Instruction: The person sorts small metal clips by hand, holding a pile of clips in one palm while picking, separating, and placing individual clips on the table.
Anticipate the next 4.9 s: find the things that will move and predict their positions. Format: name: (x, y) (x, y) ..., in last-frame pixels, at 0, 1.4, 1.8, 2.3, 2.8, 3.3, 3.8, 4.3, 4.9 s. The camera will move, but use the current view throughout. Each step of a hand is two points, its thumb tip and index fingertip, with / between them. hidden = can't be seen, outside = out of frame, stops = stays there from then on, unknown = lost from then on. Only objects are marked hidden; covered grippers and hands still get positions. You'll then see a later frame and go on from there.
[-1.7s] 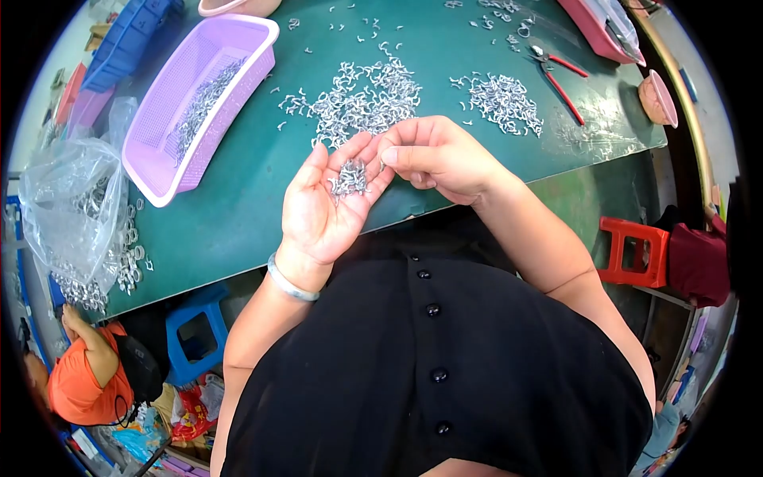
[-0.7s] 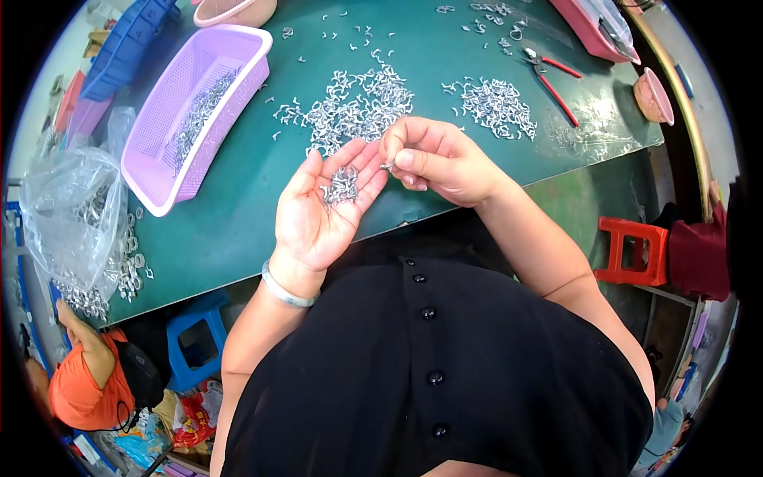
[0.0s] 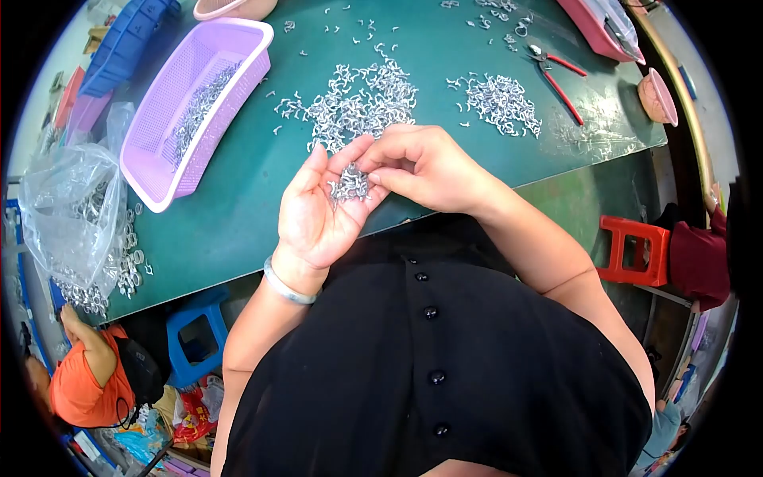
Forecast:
small bunch of metal clips: hidden hidden hidden (406, 152) (408, 146) (409, 141) (410, 135) hidden hidden
right hand: (382, 177)/(376, 170) (380, 168)/(377, 165) (380, 155)/(376, 160) (405, 143)/(390, 139) (378, 166)/(370, 161) (381, 148)/(376, 152) (408, 119)/(396, 117) (380, 160)/(374, 159) (396, 132)/(393, 138)

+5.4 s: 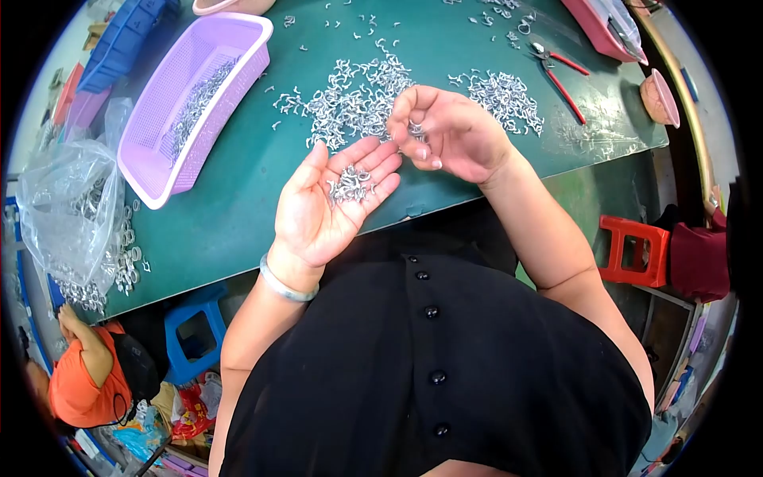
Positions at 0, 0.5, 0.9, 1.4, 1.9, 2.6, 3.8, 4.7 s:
small bunch of metal clips: (416, 130) (412, 146) (409, 157) (415, 150) (413, 149) (411, 148) (420, 138) (415, 147)
left hand: (318, 141)/(379, 140) (317, 143)/(372, 138) (314, 143)/(369, 137) (314, 140)/(372, 136) (319, 141)/(372, 138) (326, 144)/(371, 140) (342, 151)/(367, 140) (335, 152)/(360, 133)
right hand: (422, 120)/(409, 124) (381, 187)/(374, 177) (386, 170)/(376, 167) (408, 132)/(405, 143) (376, 174)/(369, 165) (382, 164)/(381, 163) (391, 152)/(386, 147) (384, 156)/(381, 149)

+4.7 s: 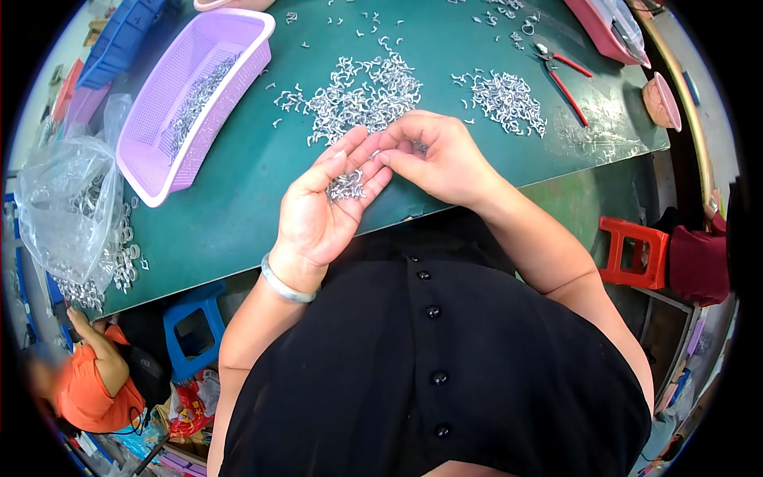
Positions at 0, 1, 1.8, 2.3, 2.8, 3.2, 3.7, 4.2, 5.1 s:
handful of small metal clips: (346, 186) (318, 189) (316, 191) (316, 190) (315, 191) (314, 192) (311, 194) (296, 201) (245, 241)
left hand: (338, 151)/(363, 132) (307, 156)/(342, 146) stops
right hand: (387, 156)/(384, 149) (439, 51)/(431, 59) (217, 57)/(220, 52) (395, 121)/(394, 120) (386, 120)/(390, 119) (377, 118)/(386, 118) (376, 117)/(383, 116) (383, 118)/(377, 116) (444, 99)/(445, 100)

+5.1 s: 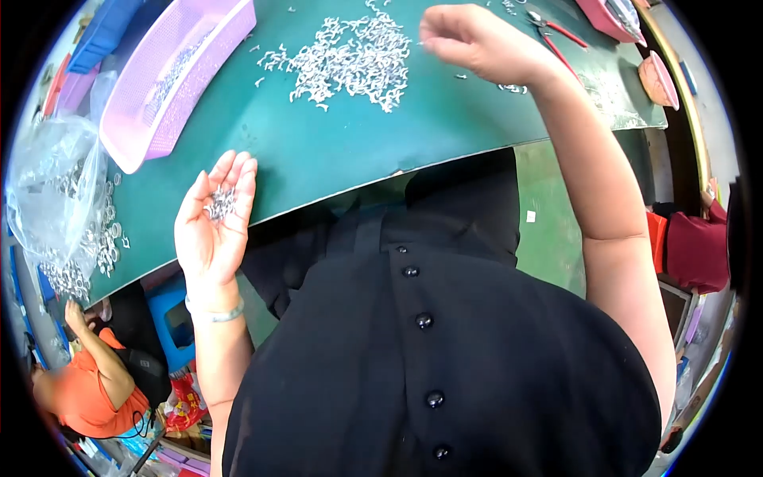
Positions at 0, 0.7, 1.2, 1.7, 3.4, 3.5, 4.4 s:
handful of small metal clips: (221, 203) (195, 275) (194, 255) hidden hidden hidden (237, 364)
left hand: (197, 176)/(229, 156) (171, 246)/(192, 232) (170, 217)/(189, 220) (163, 163)/(188, 176) (157, 204)/(170, 209) (156, 268)/(170, 272) (227, 355)/(233, 351)
right hand: (431, 48)/(433, 50) (512, 62)/(515, 61) (523, 56)/(525, 55) (535, 99)/(541, 100) (542, 89)/(544, 93) (540, 89)/(546, 88) (265, 246)/(267, 242)

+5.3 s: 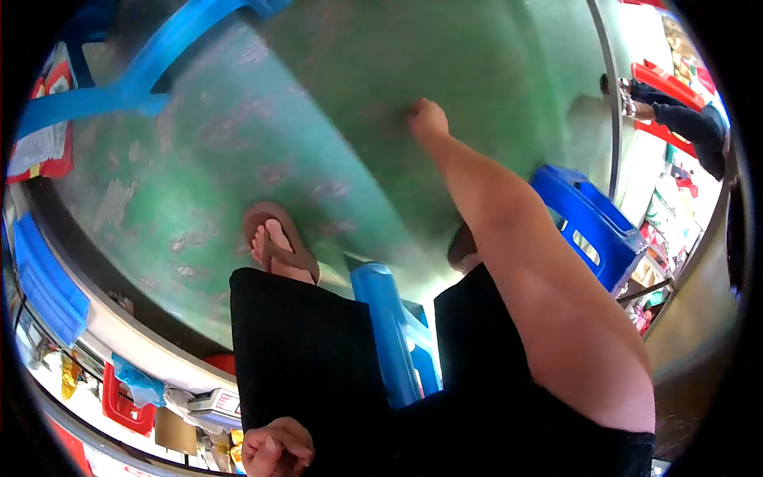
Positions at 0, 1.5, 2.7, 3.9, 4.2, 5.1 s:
blue plastic stool: (391, 328) (453, 397) hidden hidden hidden hidden
left hand: (270, 441)/(302, 453) outside unknown
right hand: (411, 117)/(413, 109) (419, 390)/(414, 388) outside/(581, 476) (566, 473)/(566, 469) outside (649, 426)/(663, 424)

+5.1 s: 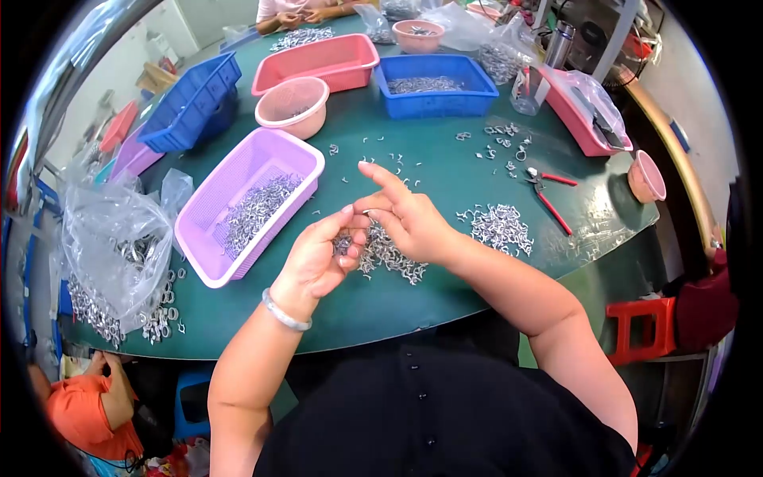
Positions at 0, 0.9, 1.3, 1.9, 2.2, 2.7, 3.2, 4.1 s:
handful of small metal clips: (342, 243) (351, 235) (347, 237) (353, 240) (352, 233) (362, 235) (360, 233) (367, 239)
single small metal clip: (364, 212) (370, 211) (367, 212) (370, 217) (392, 199) hidden hidden hidden
left hand: (348, 208)/(363, 223) (363, 209)/(366, 217) (359, 212)/(359, 219) (362, 216)/(366, 224) (340, 200)/(370, 207) (341, 201)/(380, 208) (344, 202)/(377, 208) (355, 209)/(387, 212)
right hand: (377, 214)/(364, 166) (380, 218)/(375, 167) (383, 216)/(375, 185) (377, 218)/(370, 214) (398, 198)/(391, 194) (380, 228)/(375, 222) (383, 223)/(382, 219) (434, 220)/(430, 216)

